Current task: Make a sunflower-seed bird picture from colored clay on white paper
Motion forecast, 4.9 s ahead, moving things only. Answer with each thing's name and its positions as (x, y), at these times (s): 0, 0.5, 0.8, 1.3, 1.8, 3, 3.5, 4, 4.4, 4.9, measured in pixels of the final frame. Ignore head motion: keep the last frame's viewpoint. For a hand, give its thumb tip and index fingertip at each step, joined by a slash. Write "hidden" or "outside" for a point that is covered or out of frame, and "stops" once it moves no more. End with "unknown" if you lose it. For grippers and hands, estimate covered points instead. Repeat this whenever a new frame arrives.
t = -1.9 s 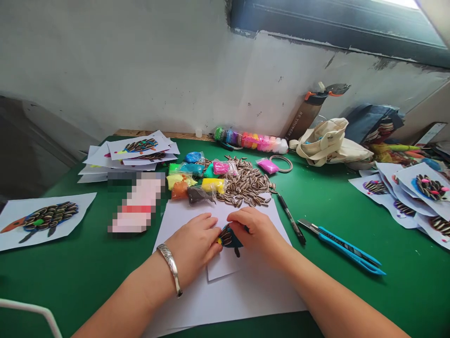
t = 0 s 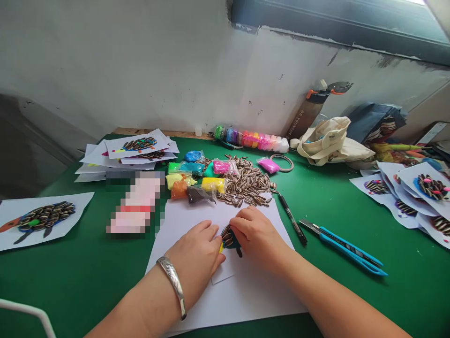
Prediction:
striped sunflower seed: hidden hidden hidden (242, 199) (235, 223) (236, 224) (237, 223) (236, 225) (232, 226) (231, 225)
left hand: (223, 253)/(220, 249) (221, 256)/(220, 247) (223, 266)/(222, 239) (221, 261)/(223, 232) (220, 256)/(224, 228) (220, 253)/(224, 236) (219, 258)/(222, 244) (220, 260)/(222, 246) (217, 256)/(220, 242) (217, 257)/(223, 240)
right hand: (234, 225)/(233, 235) (247, 203)/(240, 207) (236, 201)/(237, 205) (248, 203)/(243, 208) (244, 223)/(235, 226) (245, 224)/(238, 224) (247, 225)/(238, 225) (245, 224)/(236, 226) (241, 224)/(232, 229) (238, 224)/(232, 229)

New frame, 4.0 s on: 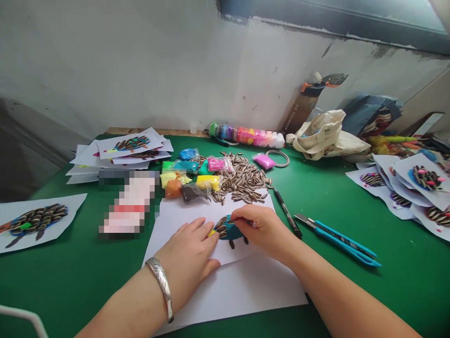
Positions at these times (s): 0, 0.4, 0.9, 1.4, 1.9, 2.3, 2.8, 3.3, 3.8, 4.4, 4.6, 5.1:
striped sunflower seed: hidden hidden hidden hidden hidden hidden hidden hidden (238, 200) (234, 220) stops
right hand: (239, 220)/(230, 223) (235, 221)/(226, 226) (233, 221)/(226, 226) (231, 221)/(223, 227) (235, 218)/(232, 225) (235, 220)/(235, 230) (236, 211)/(234, 219) (224, 201)/(226, 208) (241, 199)/(237, 206) (242, 221)/(237, 225) stops

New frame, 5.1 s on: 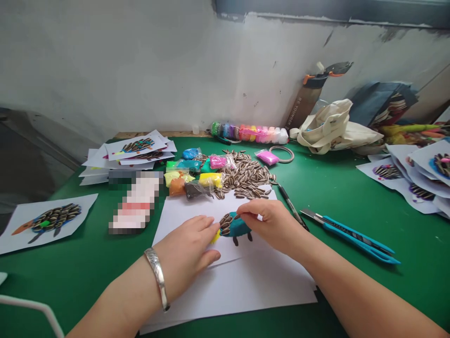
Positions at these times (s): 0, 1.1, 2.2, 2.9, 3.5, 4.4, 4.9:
right hand: (245, 214)/(237, 220) (240, 221)/(238, 230) (243, 220)/(239, 225) (242, 221)/(242, 233) (248, 198)/(241, 203) (233, 188)/(230, 195) (245, 211)/(242, 214)

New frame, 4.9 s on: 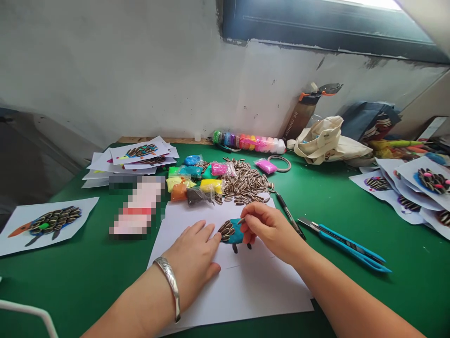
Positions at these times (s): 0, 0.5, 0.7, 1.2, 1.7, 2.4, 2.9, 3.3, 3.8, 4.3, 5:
striped sunflower seed: (241, 222) (237, 230) (235, 235) (234, 237) (233, 237) (234, 237) (233, 237) hidden hidden hidden hidden
striped sunflower seed: hidden hidden hidden hidden hidden hidden hidden hidden (239, 214) (232, 220) (230, 223)
left hand: (212, 262)/(221, 239) (212, 261)/(222, 238) (212, 260)/(222, 238) (213, 261)/(223, 244) (214, 262)/(223, 244) (215, 264)/(223, 244) (213, 262)/(221, 248) (213, 263)/(220, 250) (215, 257)/(221, 241) (220, 243)/(227, 227) (222, 247)/(228, 230)
right hand: (246, 217)/(243, 220) (245, 233)/(238, 236) (243, 234)/(234, 240) (240, 236)/(234, 241) (239, 236)/(233, 242) (240, 234)/(240, 243) (251, 212)/(247, 218) (245, 206)/(240, 209) (245, 213)/(239, 213) (237, 217)/(234, 219) (233, 218)/(233, 224)

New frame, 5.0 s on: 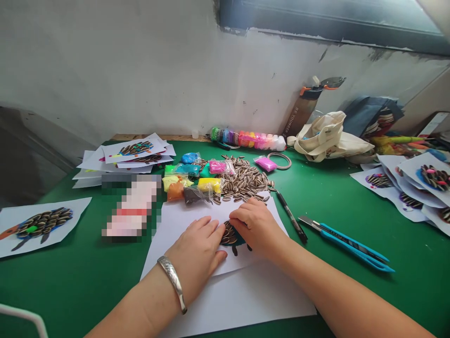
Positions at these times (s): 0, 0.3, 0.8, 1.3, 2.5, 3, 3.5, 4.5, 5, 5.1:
striped sunflower seed: (229, 223) (232, 222) (230, 224) (224, 227) (219, 231) (219, 232) (219, 232) hidden hidden hidden
left hand: (220, 249)/(226, 231) (219, 250)/(226, 229) (219, 250)/(226, 231) (214, 251)/(214, 245) (215, 258)/(214, 244) (218, 265)/(215, 249) (217, 265)/(214, 245) (213, 256)/(214, 242) (216, 247)/(214, 240) (216, 247)/(214, 240)
right hand: (232, 219)/(232, 225) (239, 215)/(235, 220) (238, 219)/(235, 227) (235, 226)/(230, 236) (235, 231)/(220, 234) (234, 235)/(227, 244) (235, 235)/(225, 240) (242, 203)/(235, 208) (224, 201)/(223, 203) (228, 201)/(224, 203)

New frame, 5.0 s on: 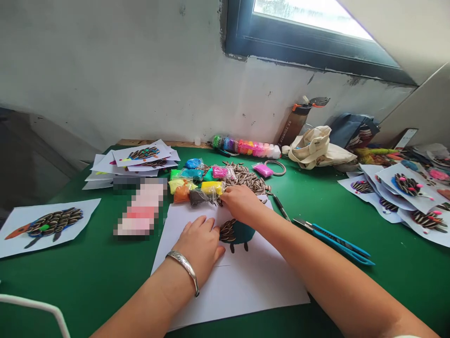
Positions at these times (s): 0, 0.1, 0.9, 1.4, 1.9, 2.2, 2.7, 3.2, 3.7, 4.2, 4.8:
striped sunflower seed: hidden hidden (248, 213) (239, 222) (235, 226) stops
right hand: (227, 203)/(226, 205) (230, 203)/(226, 205) (251, 209)/(245, 213) (247, 222)/(242, 224) (241, 225)/(236, 226) (239, 223)/(235, 226) (238, 225)/(234, 230) (242, 224)/(243, 232) (244, 220)/(242, 227) (248, 206)/(241, 209) (251, 214)/(247, 216)

